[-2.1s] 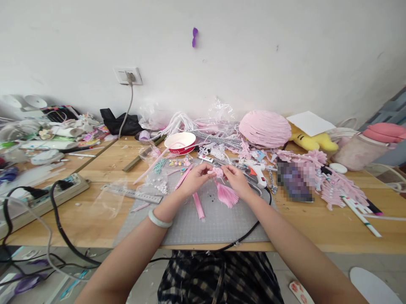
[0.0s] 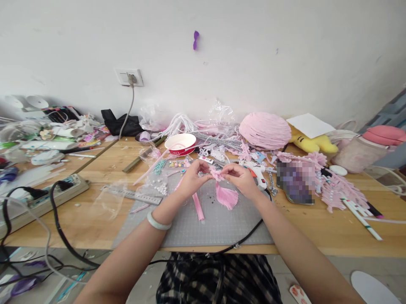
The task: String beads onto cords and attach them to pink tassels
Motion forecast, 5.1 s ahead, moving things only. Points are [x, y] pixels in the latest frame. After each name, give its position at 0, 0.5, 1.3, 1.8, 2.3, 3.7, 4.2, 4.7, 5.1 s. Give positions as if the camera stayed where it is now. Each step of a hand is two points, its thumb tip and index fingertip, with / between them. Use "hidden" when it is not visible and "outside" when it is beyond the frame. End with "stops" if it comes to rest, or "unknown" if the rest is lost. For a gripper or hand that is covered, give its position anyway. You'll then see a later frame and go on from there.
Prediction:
left hand: [215, 177]/[209, 169] [217, 174]/[216, 173] [216, 171]/[214, 175] [217, 174]/[212, 174] [218, 178]/[213, 166] [219, 175]/[216, 186] [221, 176]/[218, 184] [216, 176]/[217, 173] [217, 176]/[216, 180]

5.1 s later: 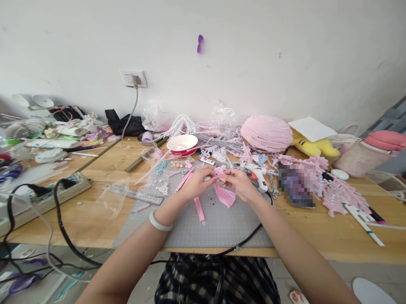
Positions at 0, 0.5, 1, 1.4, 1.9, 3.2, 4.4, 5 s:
left hand: [219, 178]/[218, 182] [219, 176]/[215, 179] [220, 175]/[219, 177] [218, 171]/[217, 175] [219, 173]/[216, 175] [216, 172]/[210, 172] [219, 178]/[215, 176] [218, 176]/[214, 174]

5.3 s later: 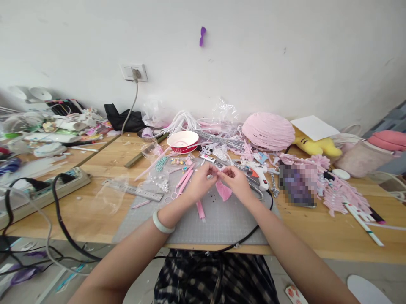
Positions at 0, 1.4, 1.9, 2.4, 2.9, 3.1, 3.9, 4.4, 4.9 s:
right hand: [218, 173]/[223, 174] [219, 175]/[218, 172] [220, 175]/[217, 173] [218, 174]/[220, 174] [220, 174]/[215, 174] [216, 177]/[214, 177] stops

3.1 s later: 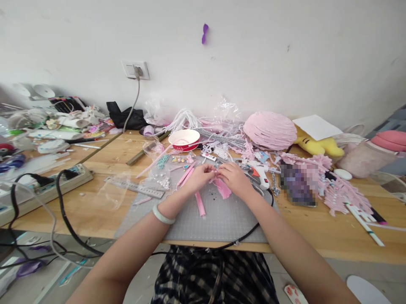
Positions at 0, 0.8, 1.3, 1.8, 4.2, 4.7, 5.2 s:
left hand: [217, 174]/[216, 174] [212, 175]/[216, 173] [213, 171]/[216, 168] [215, 173]/[214, 178] [216, 155]/[215, 153] [224, 198]/[217, 200] unknown
right hand: [217, 175]/[215, 175] [217, 177]/[217, 177] [218, 171]/[216, 176] [219, 174]/[216, 178] [211, 157]/[210, 163] [215, 205]/[215, 212] unknown

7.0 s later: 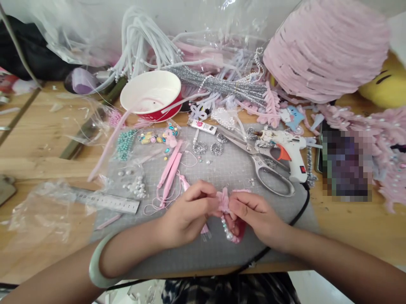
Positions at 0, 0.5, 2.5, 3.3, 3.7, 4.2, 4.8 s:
pink tassel with beaded cord and flower: [230, 226] [229, 218] [213, 206] [213, 201] [214, 201] [212, 203] [207, 202]
large silver scissors: [256, 159] [256, 159] [254, 211] [245, 198] [246, 188] [246, 178] [250, 164]
left hand: [221, 207]/[217, 212] [210, 192]/[207, 199] [189, 183]/[191, 185] [194, 172]/[192, 178] [195, 174]/[194, 179] [191, 168]/[187, 175] [206, 209]/[207, 217]
right hand: [229, 200]/[230, 222] [281, 181]/[278, 182] [279, 260]/[257, 237] [248, 220]/[260, 224] unknown

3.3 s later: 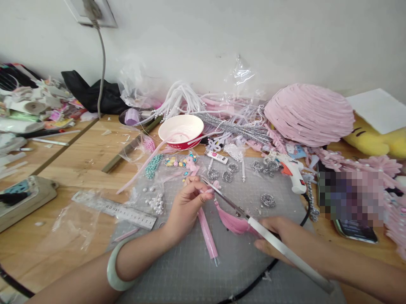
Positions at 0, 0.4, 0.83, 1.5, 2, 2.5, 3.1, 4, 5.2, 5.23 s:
pink tassel with beaded cord and flower: [226, 218] [227, 219] [226, 219] [223, 217] [224, 209] [224, 213] [224, 210] [222, 204] [227, 215] [227, 215]
large silver scissors: [252, 222] [253, 213] [253, 204] [256, 191] stops
left hand: [212, 191]/[209, 197] [213, 194]/[211, 198] [211, 188]/[206, 194] [223, 222]/[222, 232] [217, 204]/[215, 209] [217, 198]/[215, 202] [218, 206]/[219, 208] [215, 204]/[219, 210] [217, 212]/[224, 218] [217, 213]/[224, 219]

